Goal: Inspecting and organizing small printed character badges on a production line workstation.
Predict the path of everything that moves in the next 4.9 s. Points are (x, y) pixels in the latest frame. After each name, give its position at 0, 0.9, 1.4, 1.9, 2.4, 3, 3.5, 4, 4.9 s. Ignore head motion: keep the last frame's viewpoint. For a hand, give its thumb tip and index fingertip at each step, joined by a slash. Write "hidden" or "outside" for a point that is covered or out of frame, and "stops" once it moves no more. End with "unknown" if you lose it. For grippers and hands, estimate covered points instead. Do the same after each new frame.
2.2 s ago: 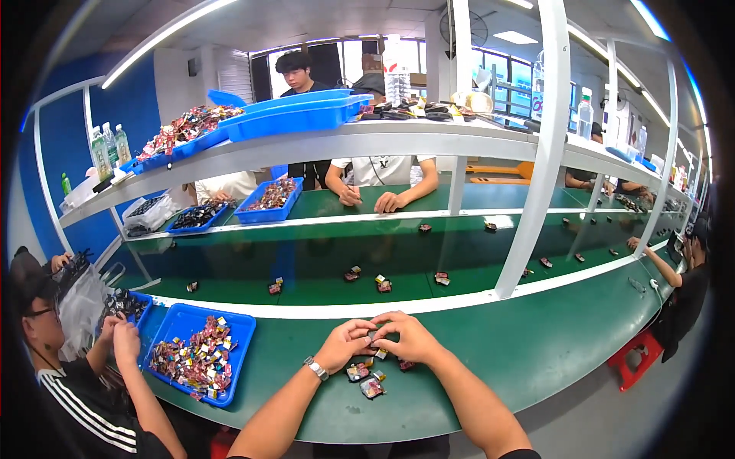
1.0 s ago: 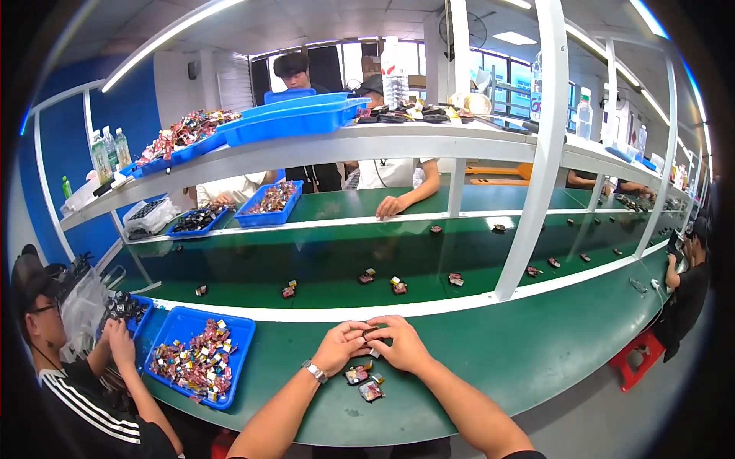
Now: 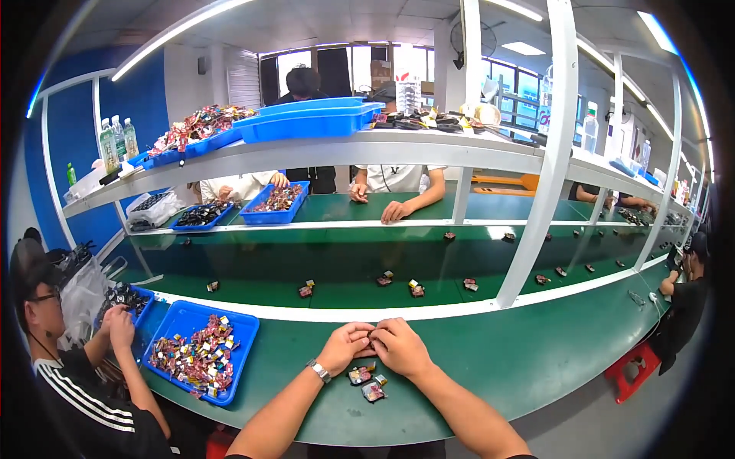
small printed character badge: (372, 337) (380, 315) (388, 297) stops
small printed character badge: (416, 289) (416, 289) (427, 285) (394, 321) (361, 336) (370, 340) (378, 341) (376, 340) (370, 336)
left hand: (366, 340)/(373, 329) (357, 329)/(357, 315) (362, 330)/(366, 322) (363, 327)/(373, 327) (363, 332)/(372, 322) (371, 348)/(377, 333) (368, 346)/(374, 334) (363, 338)/(371, 330) (363, 335)/(370, 327)
right hand: (377, 342)/(376, 336) (374, 319)/(376, 308) (426, 290)/(445, 280) (412, 327)/(413, 298) (385, 345)/(375, 338) (378, 346)/(376, 342) (377, 350)/(374, 345) (373, 345)/(370, 340) (371, 343)/(367, 334)

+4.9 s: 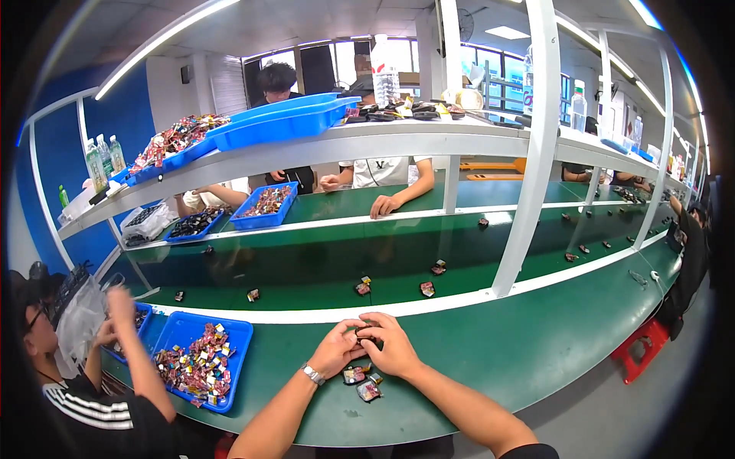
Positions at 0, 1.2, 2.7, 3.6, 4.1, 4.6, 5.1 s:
small printed character badge: (358, 336) (351, 330) (372, 294) stops
small printed character badge: (439, 267) (439, 267) (435, 305) (409, 340) stops
small printed character badge: (363, 287) (363, 287) (363, 287) (389, 307) (339, 339) (343, 335) (350, 335)
left hand: (356, 335)/(363, 326) (350, 330)/(355, 317) (341, 328)/(343, 321) (337, 323)/(343, 321) (350, 327)/(361, 320) (356, 332)/(365, 325) (359, 338)/(365, 323)
right hand: (365, 342)/(360, 333) (356, 339)/(358, 324) (435, 318)/(436, 297) (386, 315)/(387, 285) (369, 342)/(357, 325) (370, 344)/(368, 338) (367, 341)/(366, 336)

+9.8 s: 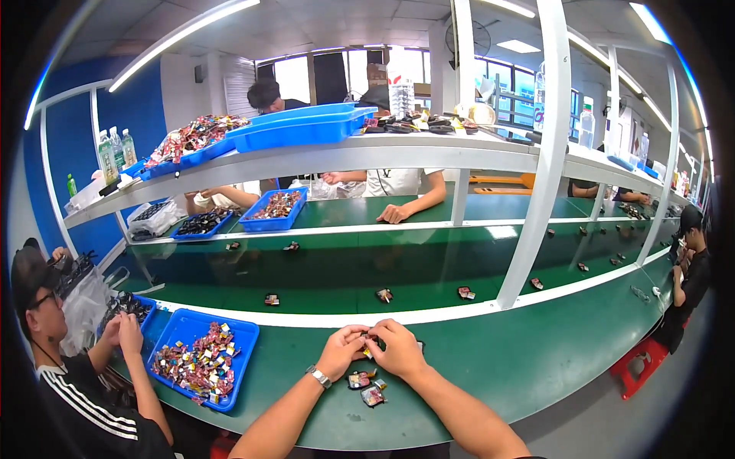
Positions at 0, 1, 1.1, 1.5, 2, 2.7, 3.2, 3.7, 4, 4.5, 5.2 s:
small printed character badge: (369, 340) (372, 335) (373, 335) (418, 316) (474, 288) stops
small printed character badge: (384, 295) (384, 295) (384, 295) (384, 295) (345, 332) (352, 340) (361, 338) (368, 342) (370, 343) (371, 338) (368, 336)
left hand: (363, 338)/(368, 330) (363, 339)/(365, 332) (361, 336)/(363, 329) (361, 334)/(365, 328) (354, 326)/(367, 330) (359, 334)/(367, 324) (363, 341)/(370, 327) (365, 341)/(371, 332) (361, 340)/(368, 332) stops
right hand: (371, 340)/(372, 334) (374, 336)/(375, 326) (380, 328)/(380, 321) (422, 282)/(435, 281) (382, 335)/(378, 308) (374, 340)/(373, 334) (373, 345)/(371, 340) (372, 350)/(368, 344) (370, 347)/(369, 342) (368, 347)/(367, 343) (365, 346)/(361, 338)

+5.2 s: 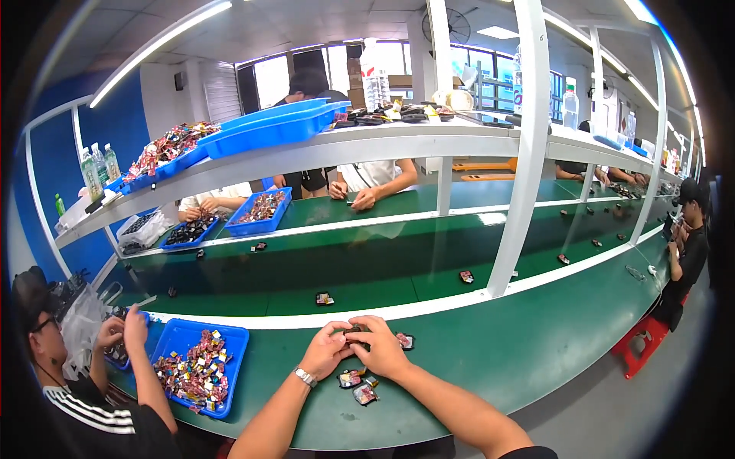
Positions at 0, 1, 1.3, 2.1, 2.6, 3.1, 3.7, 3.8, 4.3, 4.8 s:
small printed character badge: (349, 336) (349, 336) (348, 336) (347, 337) (355, 335) (364, 326) (423, 284) stops
small printed character badge: (324, 299) (324, 299) (324, 299) (324, 299) (324, 299) (324, 299) (356, 296) (360, 294) (368, 303) (341, 343)
right hand: (354, 344)/(349, 337) (356, 337)/(355, 332) (359, 337)/(355, 331) (359, 337)/(358, 331) (361, 336)/(361, 328) (375, 321)/(376, 313) (373, 297)/(387, 287) (380, 293)/(389, 284) (381, 305)/(390, 298) (353, 347)/(352, 335)

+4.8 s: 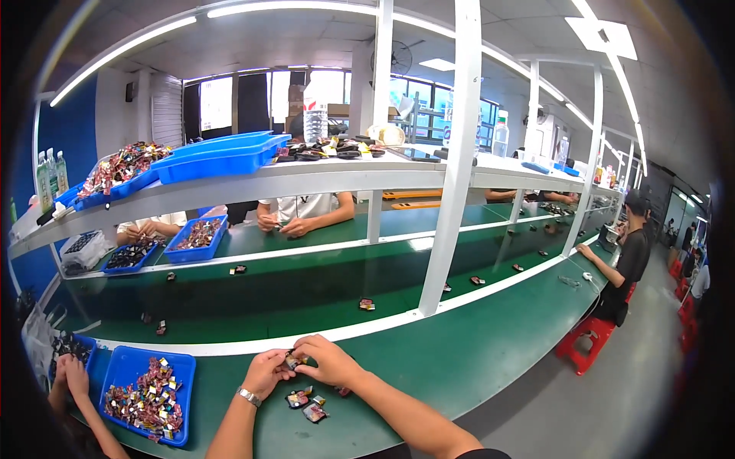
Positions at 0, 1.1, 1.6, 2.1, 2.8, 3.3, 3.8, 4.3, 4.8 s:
small printed character badge: (293, 360) (274, 355) (278, 357) (286, 355) (284, 354) (285, 347) (287, 344) (284, 344) (279, 350)
left hand: (283, 354)/(293, 357) (301, 362)/(304, 346) (304, 366)/(307, 350) (298, 360)/(304, 349) stops

